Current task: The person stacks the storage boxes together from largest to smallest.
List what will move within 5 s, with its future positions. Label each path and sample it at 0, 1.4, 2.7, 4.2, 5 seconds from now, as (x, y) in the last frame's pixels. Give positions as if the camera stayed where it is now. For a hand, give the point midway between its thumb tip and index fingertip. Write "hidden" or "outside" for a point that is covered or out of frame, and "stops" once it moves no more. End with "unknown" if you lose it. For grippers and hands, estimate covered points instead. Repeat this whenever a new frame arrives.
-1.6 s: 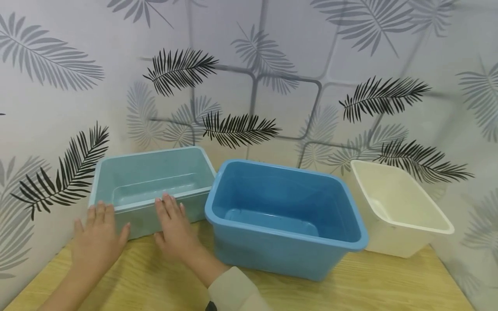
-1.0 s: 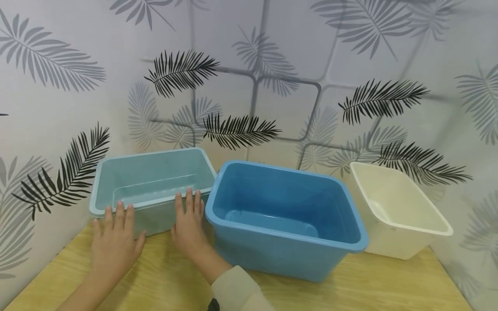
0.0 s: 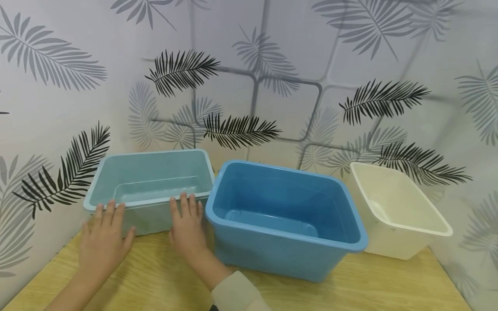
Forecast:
light blue storage box: (151, 190) (148, 192) (144, 198) (129, 177) (133, 151)
left hand: (140, 212) (128, 204) (118, 215) (94, 190) (98, 160)
right hand: (182, 208) (179, 207) (189, 211) (189, 191) (197, 168)

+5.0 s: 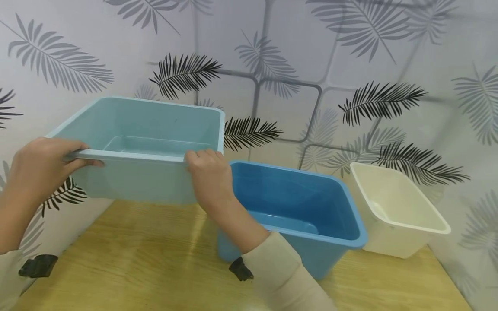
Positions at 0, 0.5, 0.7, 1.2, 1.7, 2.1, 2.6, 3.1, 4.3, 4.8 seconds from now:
light blue storage box: (140, 150) (159, 137) (167, 138) (189, 144) (210, 148) (230, 151) (249, 155) (265, 159) (297, 175) (297, 181)
left hand: (107, 159) (120, 147) (130, 150) (154, 154) (175, 156) (195, 158) (214, 158) (231, 162) (263, 178) (264, 188)
right hand: (201, 167) (213, 155) (220, 155) (240, 159) (259, 160) (276, 164) (295, 167) (312, 172) (344, 191) (342, 200)

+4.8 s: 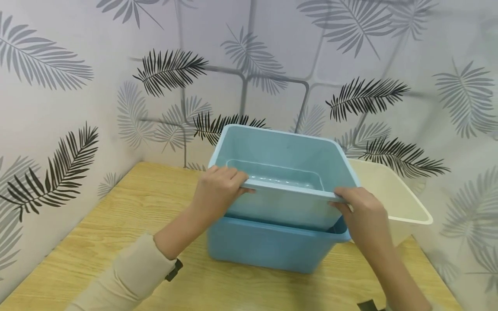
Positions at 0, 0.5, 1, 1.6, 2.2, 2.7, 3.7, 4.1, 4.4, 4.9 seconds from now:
light blue storage box: (283, 178) (283, 183) (282, 187) (278, 191) (276, 194) stops
left hand: (250, 185) (252, 193) (251, 200) (250, 205) (250, 209) (250, 216) (255, 213) (284, 216) (307, 222) (348, 229)
right hand: (328, 195) (327, 204) (323, 210) (320, 215) (316, 218) (314, 224) (316, 221) (335, 219) (353, 220) (374, 224)

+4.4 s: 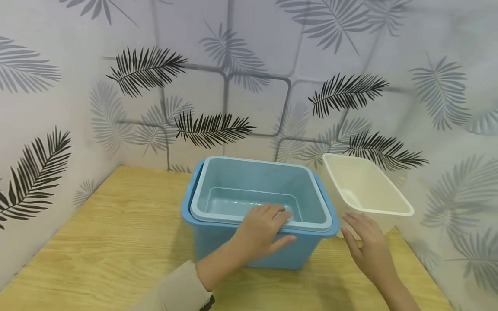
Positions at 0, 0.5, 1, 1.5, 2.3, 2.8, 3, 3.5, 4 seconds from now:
left hand: (291, 221) (332, 226) (365, 236) (353, 227) stops
right hand: (336, 216) (357, 219) (364, 222) (358, 217) (359, 218) (361, 224) stops

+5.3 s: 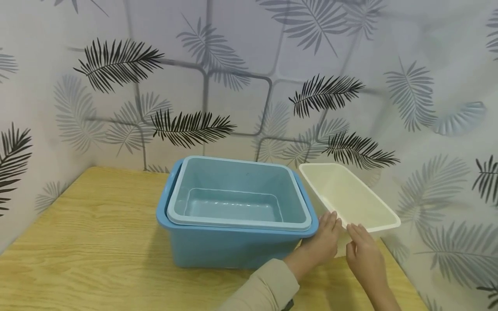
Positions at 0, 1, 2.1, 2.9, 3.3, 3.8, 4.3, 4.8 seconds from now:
cream storage box: (347, 206) (348, 208) (350, 211) (354, 214) (353, 214) (355, 215) stops
left hand: (332, 226) (339, 230) (333, 223) (333, 223) (336, 225) (333, 222) (337, 226) (345, 232)
right hand: (345, 228) (357, 232) (351, 231) (362, 234) (351, 230) (353, 232) (362, 234) (369, 236)

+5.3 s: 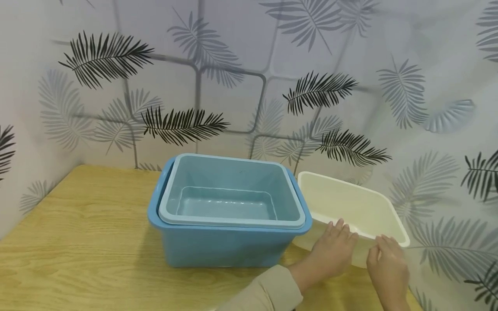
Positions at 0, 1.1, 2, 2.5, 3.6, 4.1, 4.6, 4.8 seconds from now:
cream storage box: (351, 217) (353, 219) (365, 228) (374, 218) (392, 185) (386, 174) (367, 171) (360, 168)
left hand: (344, 235) (315, 229) (328, 229) (335, 214) (344, 177) (336, 169) (324, 168) (316, 167)
right hand: (369, 235) (369, 239) (390, 245) (401, 234) (428, 201) (425, 192) (406, 186) (397, 183)

